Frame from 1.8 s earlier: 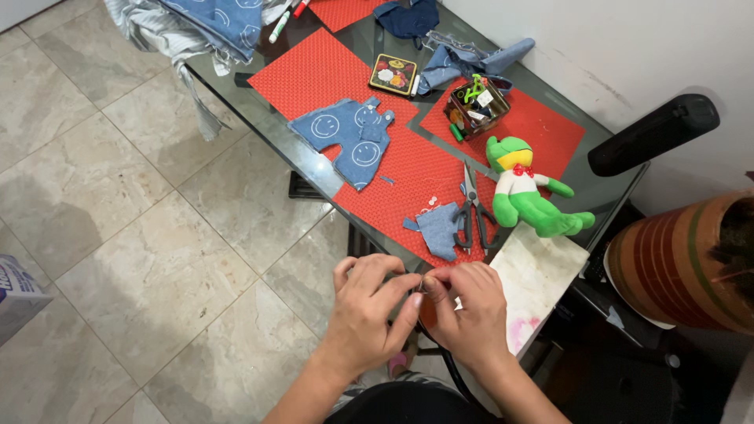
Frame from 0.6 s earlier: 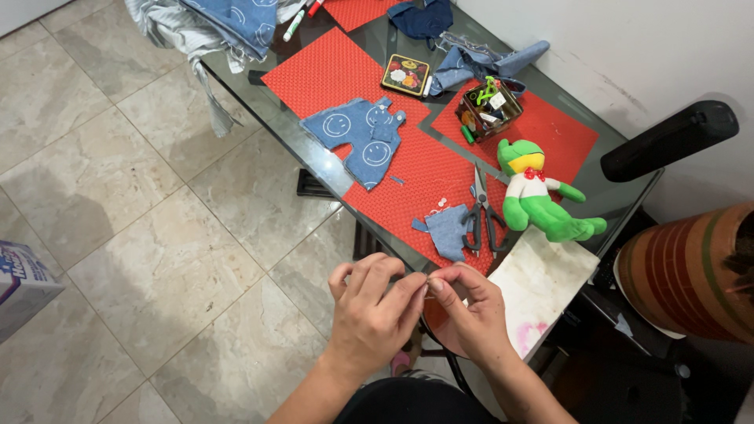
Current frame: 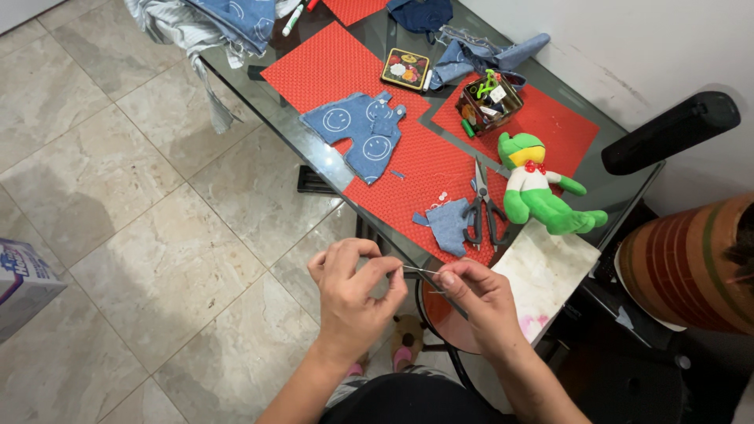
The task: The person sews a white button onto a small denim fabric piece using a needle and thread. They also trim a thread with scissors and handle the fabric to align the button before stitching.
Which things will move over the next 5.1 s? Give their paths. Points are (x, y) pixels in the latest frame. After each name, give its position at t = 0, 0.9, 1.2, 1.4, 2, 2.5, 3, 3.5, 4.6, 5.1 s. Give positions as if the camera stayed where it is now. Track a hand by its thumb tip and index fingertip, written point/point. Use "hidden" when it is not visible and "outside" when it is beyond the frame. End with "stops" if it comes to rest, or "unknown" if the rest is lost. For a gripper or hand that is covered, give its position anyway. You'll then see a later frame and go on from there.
sewing needle with white thread: (418, 271) (427, 274) (420, 272) (417, 273) (382, 268) (337, 261) (347, 260) (347, 260) (364, 261) (382, 263)
left hand: (400, 273)/(396, 265) (414, 281)/(410, 273) (416, 281)/(411, 275) (415, 281)/(410, 278) (378, 277)/(373, 267) (337, 278)/(330, 278) (347, 282)/(332, 267) (344, 277)/(337, 264) (358, 275)/(352, 270) (379, 275)/(372, 268)
right hand: (446, 277)/(439, 278) (449, 277)/(437, 275) (425, 278)/(425, 266) (421, 279)/(423, 271) (392, 268)/(386, 269) (351, 261)/(349, 259) (361, 260)/(358, 262) (357, 264)/(354, 268) (378, 258)/(372, 259) (390, 268)/(387, 267)

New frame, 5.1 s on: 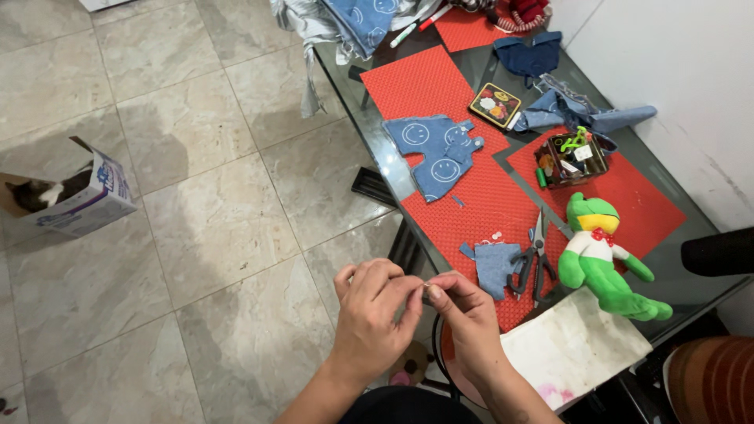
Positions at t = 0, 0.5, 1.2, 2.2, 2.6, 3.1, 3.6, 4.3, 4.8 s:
sewing needle with white thread: (425, 285) (421, 288) (424, 293) (457, 305) (471, 291) (504, 303) (512, 296) (464, 217) (460, 179)
black-handled scissors: (536, 250) (536, 250) (536, 250) (536, 250) (536, 250) (536, 250) (553, 258) (538, 261) (480, 259)
left hand: (421, 294)/(417, 285) (407, 293)/(402, 288) (409, 289)/(405, 287) (454, 309)/(453, 309) (469, 301)/(472, 304) (508, 308)/(501, 309) (506, 300)/(502, 298) (454, 218)/(451, 221) (450, 181)/(448, 185)
right hand: (431, 293)/(428, 291) (441, 294)/(435, 295) (446, 305)/(442, 306) (463, 314)/(464, 306) (477, 321)/(485, 311) (508, 303)/(505, 302) (535, 303)/(563, 295) (524, 275)/(538, 286) (495, 306)/(471, 306)

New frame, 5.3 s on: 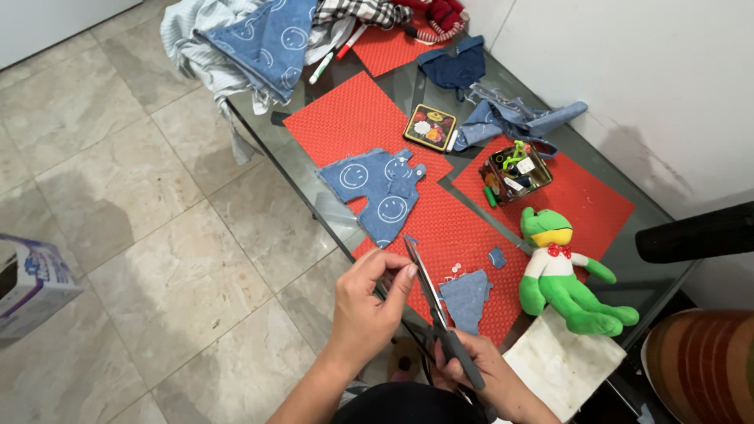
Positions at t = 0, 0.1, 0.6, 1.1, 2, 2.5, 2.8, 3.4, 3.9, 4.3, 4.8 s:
sewing needle with white thread: (413, 265) (417, 265) (423, 268) (428, 283) (429, 284) (439, 285) (439, 286) (435, 292) (433, 286) (438, 284) (458, 309)
black-handled scissors: (438, 316) (441, 316) (457, 328) (455, 335) (446, 330) (457, 333) (456, 338) (450, 336) (443, 327) (446, 324) (478, 347)
left hand: (411, 268)/(409, 268) (414, 268)/(410, 267) (423, 274)/(432, 257) (427, 285)/(432, 294) (428, 288)/(422, 287) (437, 289)/(437, 292) (433, 290)/(438, 291) (429, 294)/(428, 299) (428, 287)/(422, 292) (434, 286)/(433, 291) (452, 312)/(446, 313)
right hand: (448, 365)/(446, 365) (455, 365)/(452, 369) (481, 371)/(461, 377) (501, 386)/(460, 398) (469, 368)/(449, 381) (502, 385)/(455, 392) (501, 389)/(450, 394) (496, 386)/(452, 396) (483, 376)/(435, 376) (484, 366)/(432, 337) (489, 394)/(455, 394)

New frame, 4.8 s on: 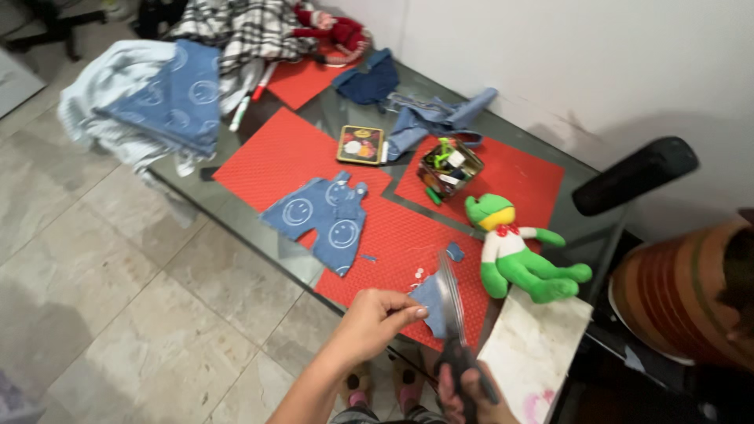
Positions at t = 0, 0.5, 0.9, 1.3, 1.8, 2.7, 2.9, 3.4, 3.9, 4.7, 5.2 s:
sewing needle with white thread: (425, 310) (428, 281) (462, 319) (452, 356) (550, 418) (463, 401) (450, 399) (482, 406) (473, 410) (423, 388) (339, 302)
black-handled scissors: (455, 339) (504, 346) (508, 333) stops
left hand: (420, 315)/(416, 317) (419, 280)/(431, 296) (455, 319)/(468, 333) (455, 360)/(467, 368) (479, 393)/(461, 347) (445, 389)/(431, 406) (425, 389)/(408, 404) (492, 418)/(480, 417) (478, 417)/(472, 419) (426, 397)/(420, 392) (343, 311)/(339, 310)
right hand: (476, 381)/(449, 392) (508, 376)/(530, 366) (474, 391)/(475, 355) outside (561, 418)/outside (530, 413)/(524, 417) (529, 414)/(516, 398) outside/(493, 410) outside/(494, 418) (449, 398)/(436, 391) (371, 290)/(369, 281)

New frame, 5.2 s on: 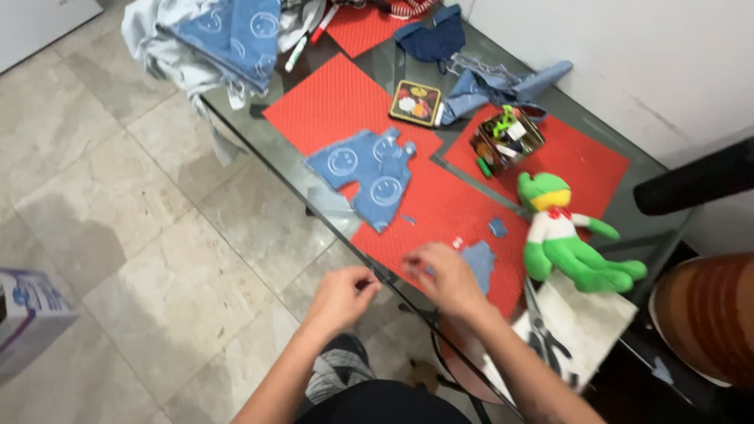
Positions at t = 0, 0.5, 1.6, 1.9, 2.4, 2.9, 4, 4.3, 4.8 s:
sewing needle with white thread: (375, 277) (304, 210) (330, 119) (333, 119) (338, 120) (341, 118) (301, 70) (290, 57) (292, 81)
small square denim patch: (395, 167) (378, 156) (341, 102) (342, 96) (344, 105) (341, 102) stops
left hand: (378, 286)/(374, 284) (295, 186)/(295, 191) (324, 90)/(320, 91) (324, 93)/(322, 93) (328, 95)/(325, 95) (333, 91)/(331, 91) (320, 100)/(323, 95) (295, 50)/(293, 47) (328, 107)/(333, 101)
right hand: (409, 269)/(408, 259) (376, 159)/(367, 152) (343, 107)/(353, 106) (345, 104)/(355, 96) (349, 109)/(359, 109) (348, 115)/(355, 113) (341, 111)/(352, 97) (341, 112)/(348, 106) (341, 112)/(348, 107)

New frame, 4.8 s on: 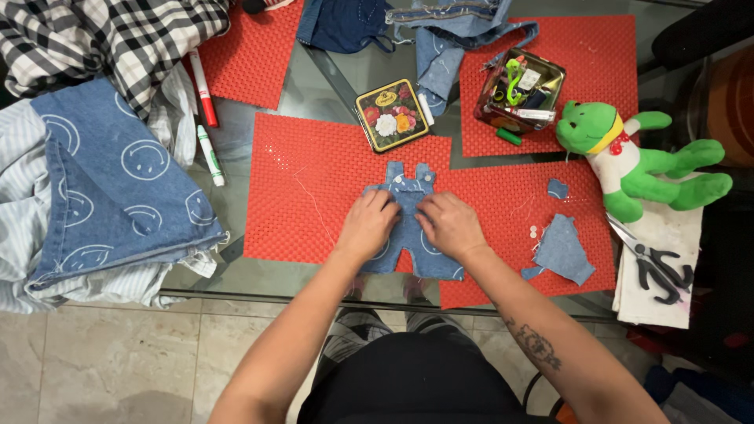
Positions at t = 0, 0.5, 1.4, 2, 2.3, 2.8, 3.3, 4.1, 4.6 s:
black-handled scissors: (644, 253) (644, 253) (701, 274) (685, 356) (740, 405) outside outside (685, 410) (662, 371)
small square denim patch: (408, 203) (415, 197) (499, 221) (527, 203) (510, 210) (504, 215) (502, 220) (493, 209) (496, 210)
left hand: (397, 220)/(396, 209) (405, 203)/(407, 200) (501, 226)/(497, 233) (526, 212)/(520, 208) (511, 218)/(513, 206) (508, 223)/(515, 204) (513, 224)/(499, 216) (506, 227)/(487, 202) (509, 232)/(491, 201)
right hand: (417, 217)/(421, 206) (422, 211)/(427, 192) (647, 294)/(667, 280) (536, 354)/(520, 333) (519, 335)/(496, 323) (528, 354)/(488, 334) (548, 377)/(492, 353) (560, 365)/(480, 333) (542, 352)/(477, 326)

